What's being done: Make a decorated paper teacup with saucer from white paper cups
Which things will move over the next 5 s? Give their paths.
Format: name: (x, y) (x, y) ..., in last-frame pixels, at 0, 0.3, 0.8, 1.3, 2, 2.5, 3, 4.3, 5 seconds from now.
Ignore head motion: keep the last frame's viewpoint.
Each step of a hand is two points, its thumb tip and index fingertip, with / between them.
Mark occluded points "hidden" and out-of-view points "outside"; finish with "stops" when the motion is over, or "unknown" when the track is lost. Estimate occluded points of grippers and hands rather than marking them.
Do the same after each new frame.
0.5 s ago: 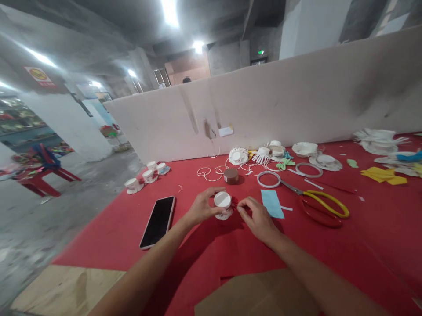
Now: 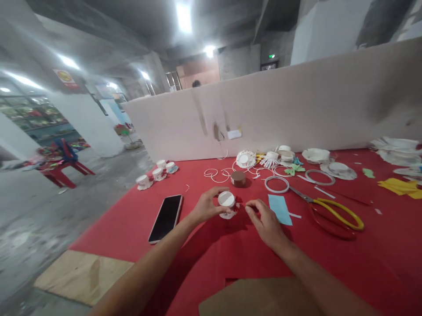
white paper teacup with saucer: (227, 204) (195, 187) (172, 176) stops
white paper saucer: (339, 170) (339, 170) (339, 170) (339, 170) (339, 170) (333, 167) hidden (244, 204) (244, 204)
left hand: (231, 212)/(228, 190) (197, 188)/(194, 176) (175, 173)/(169, 166) unknown
right hand: (250, 208)/(247, 208) (249, 210)/(248, 210) (248, 211)/(247, 212) (246, 214)/(245, 217) (247, 217)/(244, 220) (328, 174)/(327, 175) unknown

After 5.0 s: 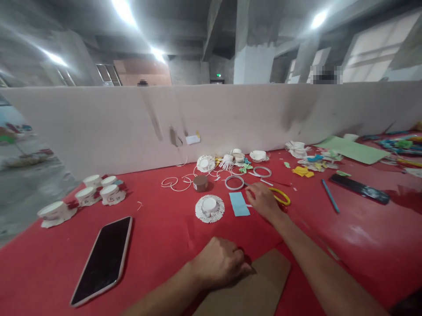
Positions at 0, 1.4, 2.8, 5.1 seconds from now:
light blue paper piece: (239, 204) (234, 204) (224, 270) (197, 252)
left hand: (251, 270)/(236, 263) (251, 271)/(237, 263) (230, 260)/(224, 257) (195, 232)/(200, 234)
right hand: (249, 191)/(247, 192) (240, 204)/(237, 197) (234, 253)/(236, 259) unknown

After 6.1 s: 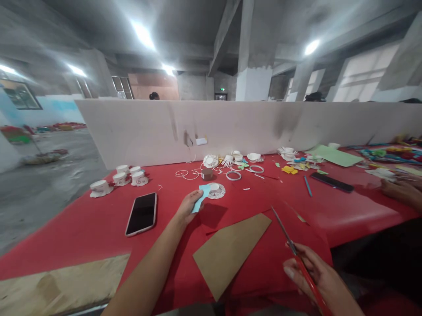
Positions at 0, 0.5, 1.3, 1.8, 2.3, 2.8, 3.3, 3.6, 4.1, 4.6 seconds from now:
light blue paper piece: (201, 197) (205, 204) (203, 205) (202, 205) (207, 215) (207, 212) (199, 201) (192, 225) (188, 254) (219, 253)
scissors with yellow and red handles: (298, 260) (298, 266) (260, 193) (278, 190) stops
brown cardboard sheet: (229, 250) (229, 250) (229, 250) (229, 250) (229, 250) (226, 263) (245, 253) (251, 232) (254, 243) (237, 241)
red paper sheet: hidden hidden hidden hidden hidden (229, 222) (222, 230) (224, 244) (224, 250) (258, 252)
right hand: (286, 268)/(286, 249) (288, 277)/(287, 253) (261, 198)/(259, 192) (278, 193)/(275, 190) unknown

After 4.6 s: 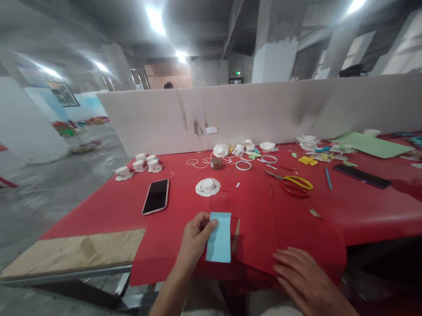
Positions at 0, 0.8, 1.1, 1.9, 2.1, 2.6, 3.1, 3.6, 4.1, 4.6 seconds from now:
light blue paper piece: (220, 237) (253, 243) (254, 243) (248, 241) (249, 242) (250, 242) (253, 243) stops
red paper sheet: (258, 241) (271, 230) (265, 237) stops
left hand: (219, 220)/(213, 228) (253, 244)/(251, 229) (256, 275)/(256, 252) (247, 274)/(248, 251) (248, 273)/(249, 252) (249, 279)/(249, 255) (251, 286)/(251, 259) (229, 267)/(231, 248) (242, 273)/(247, 256) (242, 274)/(247, 258)
right hand: (285, 278)/(274, 269) (272, 274)/(264, 252) (276, 273)/(268, 256) (268, 271)/(262, 245) (281, 268)/(276, 244) (260, 271)/(253, 256) (263, 269)/(256, 257) (265, 271)/(257, 261) (264, 270)/(256, 256) (263, 269)/(256, 256)

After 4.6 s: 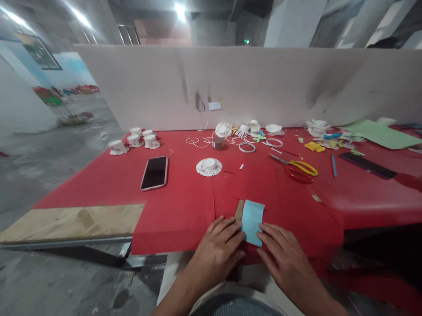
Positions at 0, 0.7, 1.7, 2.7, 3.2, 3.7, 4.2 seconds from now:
light blue paper piece: (253, 222) (252, 224) (252, 221) (229, 199) stops
scissors with yellow and red handles: (296, 167) (296, 167) (296, 167) (296, 167) (289, 164) (293, 159) (227, 192)
red paper sheet: (270, 218) (270, 218) (270, 218) (270, 218) (270, 218) (270, 218) (203, 145)
left hand: (242, 251)/(248, 236) (240, 247)/(247, 236) (242, 227)/(242, 227) (226, 143)/(223, 148) (213, 146)/(212, 148) (213, 150)/(210, 151) (213, 150)/(211, 151)
right hand: (262, 247)/(256, 235) (265, 246)/(256, 242) (240, 166)/(241, 159) (235, 137)/(235, 136) (299, 169)/(294, 168) (291, 162)/(292, 159) (225, 182)/(220, 188)

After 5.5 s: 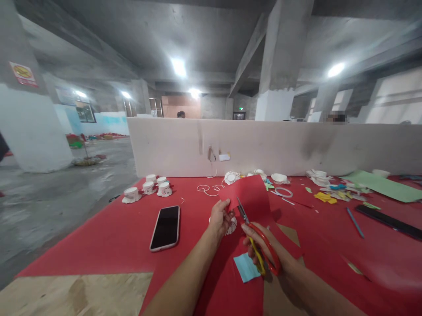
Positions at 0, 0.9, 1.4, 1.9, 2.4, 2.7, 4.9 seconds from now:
scissors with yellow and red handles: (255, 237) (255, 237) (255, 237) (255, 236) (256, 235) (256, 236) (250, 218)
red paper sheet: (251, 197) (248, 197) (243, 195) (243, 195) (239, 194) (240, 194) (237, 202)
right hand: (243, 226)/(245, 234) (244, 225)/(245, 234) (243, 226)/(245, 233) (246, 228)/(248, 232) (243, 226)/(246, 232) (242, 227)/(246, 231) (246, 218)/(245, 216)

